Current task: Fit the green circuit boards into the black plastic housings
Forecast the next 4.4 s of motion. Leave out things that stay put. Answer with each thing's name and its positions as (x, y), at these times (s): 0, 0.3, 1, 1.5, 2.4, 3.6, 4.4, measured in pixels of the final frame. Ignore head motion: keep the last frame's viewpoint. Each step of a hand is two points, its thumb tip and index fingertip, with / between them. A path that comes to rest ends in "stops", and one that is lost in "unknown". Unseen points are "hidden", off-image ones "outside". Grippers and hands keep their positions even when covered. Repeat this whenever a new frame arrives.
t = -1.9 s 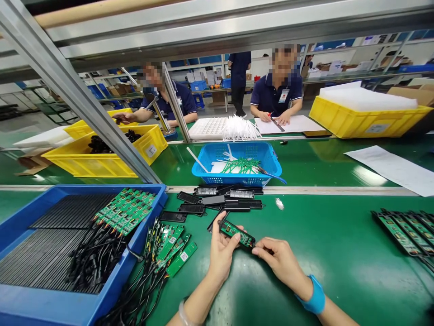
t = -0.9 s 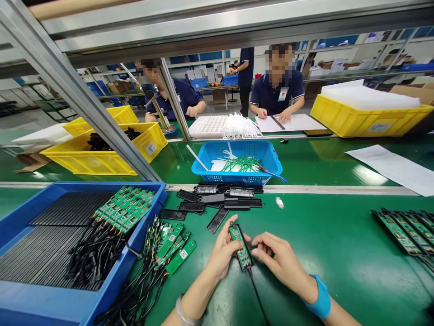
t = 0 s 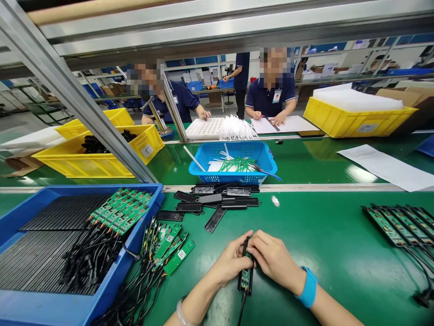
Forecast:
green circuit board in black housing with cable: (246, 270) (245, 243) (276, 230) (295, 235) stops
green circuit board with cable: hidden hidden hidden (232, 243) (245, 233) (243, 236) (243, 238)
black plastic housing: (216, 219) (216, 219) (216, 219) (216, 219) (240, 248) (242, 239) (242, 240)
left hand: (253, 265)/(256, 233) (247, 238)/(239, 223) (197, 263)/(200, 248) (220, 249)/(216, 235) (237, 233)/(236, 222) (241, 238)/(230, 218) (240, 238)/(227, 214)
right hand: (251, 248)/(249, 255) (271, 208)/(271, 214) (277, 239)/(270, 224) (244, 276)/(226, 260) (257, 241)/(258, 231) (259, 249)/(255, 239) (259, 249)/(254, 239)

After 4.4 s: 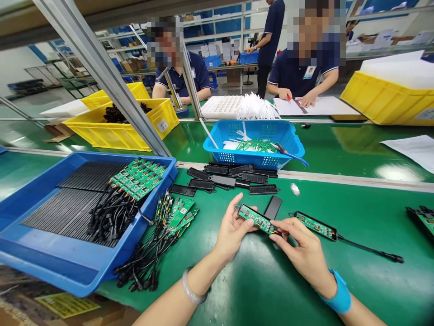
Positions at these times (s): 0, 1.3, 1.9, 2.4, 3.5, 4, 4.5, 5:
green circuit board with cable: (257, 220) (251, 221) (250, 222) (256, 238) (262, 238) (273, 230) (315, 226) (324, 228)
black plastic housing: (256, 222) (251, 223) (250, 224) (257, 238) (264, 239) (273, 232) (315, 228) (324, 230)
left hand: (255, 219)/(241, 195) (256, 218)/(235, 195) (255, 221)/(236, 195) (262, 236)/(254, 206) (270, 238)/(257, 211) (269, 244)/(261, 207) (238, 239)/(242, 227) (215, 221)/(216, 213)
right hand: (274, 234)/(269, 223) (266, 238)/(276, 252) (266, 237)/(266, 247) (269, 243)/(266, 240) (291, 196)/(291, 202) (278, 244)/(270, 221) (316, 239)/(307, 218) (273, 250)/(250, 231)

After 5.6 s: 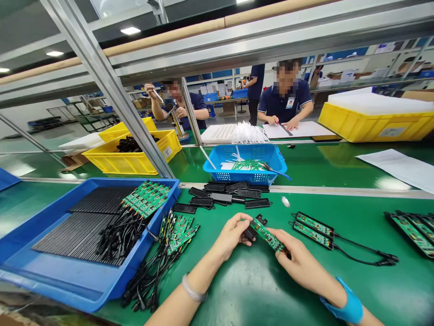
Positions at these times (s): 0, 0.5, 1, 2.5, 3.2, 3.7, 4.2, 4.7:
green circuit board with cable: (267, 235) (256, 233) (255, 234) (256, 237) (251, 234) (253, 234) (251, 235) (258, 232)
black plastic housing: (250, 233) (243, 230) (255, 237) (257, 237) (252, 235) (254, 236) (253, 236) (250, 242)
left hand: (250, 221)/(254, 222) (254, 239)/(250, 221) (250, 233)/(243, 210) (260, 237)/(238, 213) (252, 228)/(239, 209) (251, 228)/(244, 210) (252, 228)/(245, 213) (247, 227)/(246, 215)
right hand: (275, 250)/(265, 236) (270, 249)/(266, 235) (270, 248)/(262, 234) (259, 245)/(260, 256) (259, 248)/(256, 232) (262, 245)/(255, 227) (263, 246)/(255, 227) (270, 243)/(262, 230)

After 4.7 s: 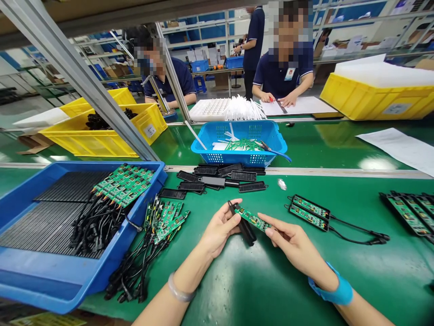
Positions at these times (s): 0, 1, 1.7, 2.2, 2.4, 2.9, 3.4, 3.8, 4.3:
green circuit board with cable: (253, 219) (248, 218) (248, 225) (248, 224) (249, 224) (239, 217) (240, 217) stops
black plastic housing: (244, 227) (248, 220) (249, 224) (249, 224) (248, 225) (239, 219) (240, 219) stops
left hand: (242, 215)/(240, 201) (249, 217)/(234, 194) (256, 223)/(235, 199) (257, 225)/(238, 201) (243, 212)/(240, 204) (243, 214)/(228, 200) (244, 216)/(229, 198) stops
right hand: (266, 230)/(257, 216) (267, 231)/(256, 217) (256, 231)/(247, 221) (253, 230)/(246, 223) (253, 231)/(244, 224) (256, 235)/(261, 238) (260, 230)/(259, 245) (262, 230)/(255, 213) (260, 227)/(257, 232)

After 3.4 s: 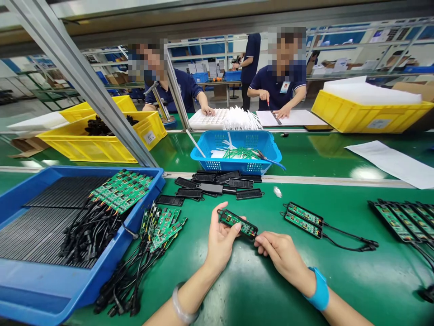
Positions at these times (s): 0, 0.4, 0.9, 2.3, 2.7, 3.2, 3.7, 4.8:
green circuit board with cable: (237, 224) (238, 224) (239, 226) (251, 262) (247, 249) (248, 236) (286, 234) (311, 214)
black plastic housing: (237, 225) (238, 226) (239, 227) (253, 262) (249, 249) (249, 237) (285, 235) (311, 216)
left hand: (241, 222)/(226, 205) (240, 223)/(225, 206) (239, 225)/(225, 207) (256, 257)/(258, 228) (252, 242)/(250, 222) (248, 227)/(243, 220) (254, 233)/(249, 222) (134, 253)/(142, 241)
right hand: (257, 237)/(256, 252) (258, 236)/(251, 219) (256, 234)/(254, 238) (255, 244)/(249, 247) (264, 228)/(263, 235) (270, 200)/(269, 204) (295, 243)/(284, 225) (253, 242)/(248, 230)

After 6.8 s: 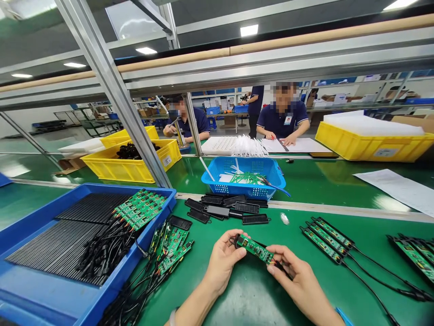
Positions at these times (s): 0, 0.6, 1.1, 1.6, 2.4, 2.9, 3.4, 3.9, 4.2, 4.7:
green circuit board with cable: (256, 249) (254, 250) (251, 250) (252, 258) (245, 251) (246, 252) (249, 256) (257, 297) (258, 297) (248, 266)
black plastic housing: (250, 248) (253, 252) (251, 252) (254, 258) (245, 253) (246, 254) (249, 256) (259, 297) (260, 297) (250, 266)
left hand: (246, 250)/(241, 232) (245, 246)/(241, 225) (252, 249)/(233, 223) (258, 255)/(235, 228) (247, 245)/(235, 231) (249, 249)/(234, 228) (252, 252)/(239, 229) (265, 291)/(266, 255) (263, 291)/(265, 256) (252, 258)/(245, 236)
right hand: (268, 265)/(264, 252) (270, 265)/(262, 251) (263, 267)/(263, 252) (255, 264)/(247, 264) (261, 271)/(271, 282) (259, 270)/(267, 277) (257, 277)/(267, 287) (265, 273)/(254, 269) (264, 275)/(258, 276) (279, 230)/(279, 238)

